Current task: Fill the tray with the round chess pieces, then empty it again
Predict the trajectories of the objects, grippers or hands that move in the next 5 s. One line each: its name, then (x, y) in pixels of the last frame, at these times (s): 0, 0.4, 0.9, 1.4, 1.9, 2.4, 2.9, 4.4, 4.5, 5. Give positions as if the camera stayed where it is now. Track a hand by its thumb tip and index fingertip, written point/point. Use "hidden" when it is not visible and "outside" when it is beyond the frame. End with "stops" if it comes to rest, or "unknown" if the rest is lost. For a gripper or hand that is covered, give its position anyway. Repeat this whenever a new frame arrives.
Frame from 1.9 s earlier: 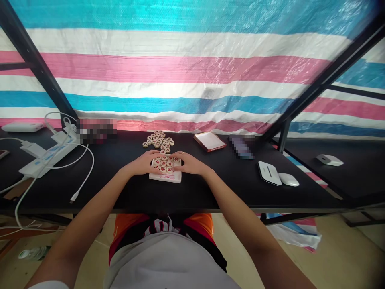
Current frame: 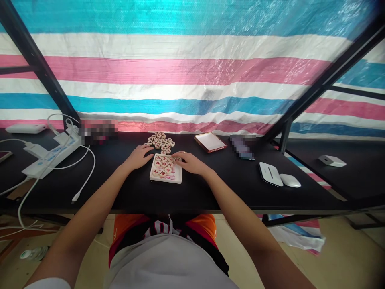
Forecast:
round wooden chess piece: hidden hidden hidden (153, 148) (151, 152) (152, 150) (172, 165) (171, 170) stops
left hand: (153, 154)/(154, 149) (149, 152)/(149, 145) (149, 152)/(150, 145) (151, 155)/(159, 146) (155, 153)/(158, 153) (154, 153)/(153, 153) (177, 168)/(178, 168) (164, 175)/(167, 156) stops
right hand: (176, 160)/(170, 157) (178, 159)/(170, 157) (178, 158)/(170, 156) (178, 157)/(170, 156) (178, 157)/(170, 156) (181, 157)/(171, 156) (181, 157)/(171, 156) (175, 171)/(168, 157) stops

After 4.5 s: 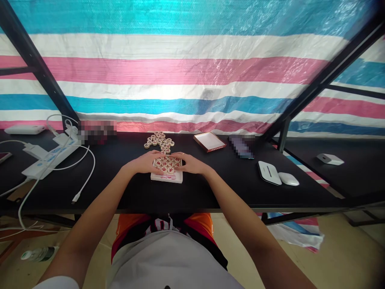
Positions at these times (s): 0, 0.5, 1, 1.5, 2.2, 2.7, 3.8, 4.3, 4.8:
round wooden chess piece: hidden hidden hidden (163, 151) (159, 151) (152, 151) (174, 170) stops
left hand: (163, 175)/(167, 155) (163, 174)/(166, 155) (163, 174)/(167, 156) (151, 150)/(151, 145) (154, 154)/(163, 152) (151, 156)/(153, 154) (176, 175)/(178, 175) (176, 172)/(179, 173) (171, 167)/(172, 164)
right hand: (175, 168)/(167, 156) (173, 168)/(167, 157) (172, 172)/(167, 156) (175, 158)/(171, 154) (182, 155)/(174, 155) (178, 156)/(175, 153) stops

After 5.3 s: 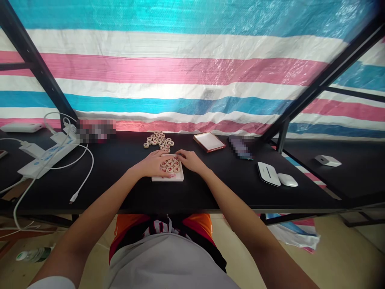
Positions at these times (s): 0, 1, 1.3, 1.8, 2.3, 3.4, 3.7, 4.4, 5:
left hand: (172, 178)/(175, 156) (164, 174)/(168, 154) (165, 174)/(168, 154) (164, 174)/(168, 154) (164, 174)/(168, 155) (165, 173)/(168, 153) stops
right hand: (177, 156)/(174, 156) (172, 173)/(167, 155) stops

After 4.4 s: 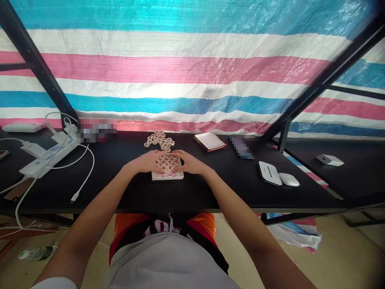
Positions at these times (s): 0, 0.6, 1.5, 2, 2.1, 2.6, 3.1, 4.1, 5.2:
round wooden chess piece: hidden (163, 147) (161, 149) (150, 153) (149, 153) (158, 166) (156, 171) stops
round wooden chess piece: hidden hidden (168, 150) (168, 150) (168, 150) (168, 150) (168, 150) (168, 149) (183, 149)
left hand: (164, 172)/(168, 152) (166, 170)/(168, 153) (159, 154)/(163, 149) (148, 155)/(151, 156) (149, 157)/(150, 156) (159, 171)/(159, 169) (158, 174)/(159, 174) (152, 150)/(156, 151) (154, 154)/(155, 154)
right hand: (172, 171)/(167, 155) (172, 172)/(168, 155) (179, 156)/(172, 155) (179, 156)/(171, 155) (179, 156)/(172, 155) (179, 155)/(172, 154) (179, 155)/(172, 154) (172, 156)/(166, 152) (183, 151)/(180, 151)

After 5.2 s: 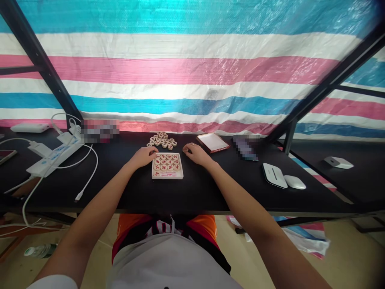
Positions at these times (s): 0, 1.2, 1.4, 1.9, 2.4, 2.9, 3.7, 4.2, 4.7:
round wooden chess piece: (185, 149) (168, 169) (167, 169) (163, 171) stops
round wooden chess piece: (170, 147) (170, 147) (170, 147) (170, 147) (170, 147) (171, 147) (181, 153) (176, 165) (174, 167)
left hand: (156, 154)/(158, 155) (155, 153)/(157, 153) (155, 153)/(157, 153) (155, 151)/(157, 152) (152, 148)/(157, 145) (157, 149)/(158, 148) (156, 151)/(157, 150) stops
right hand: (186, 152)/(182, 152) (168, 171)/(170, 173) (168, 171)/(171, 174) (170, 164)/(171, 168) (186, 153)/(176, 147) (179, 153)/(170, 146) (180, 157)/(180, 152) (177, 171)/(173, 165) (177, 172)/(170, 166)

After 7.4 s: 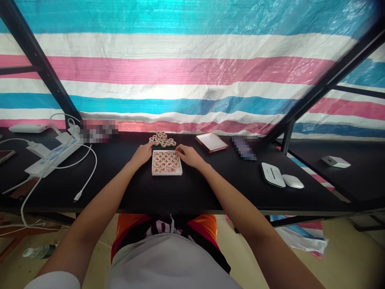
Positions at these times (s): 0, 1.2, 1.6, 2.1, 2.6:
round wooden chess piece: (156, 143) (155, 143) (155, 145) (154, 149) (150, 151)
left hand: (150, 147)/(157, 143) (155, 150)/(157, 142) (156, 150)/(157, 143) (152, 152)/(154, 150) (151, 154)/(152, 153)

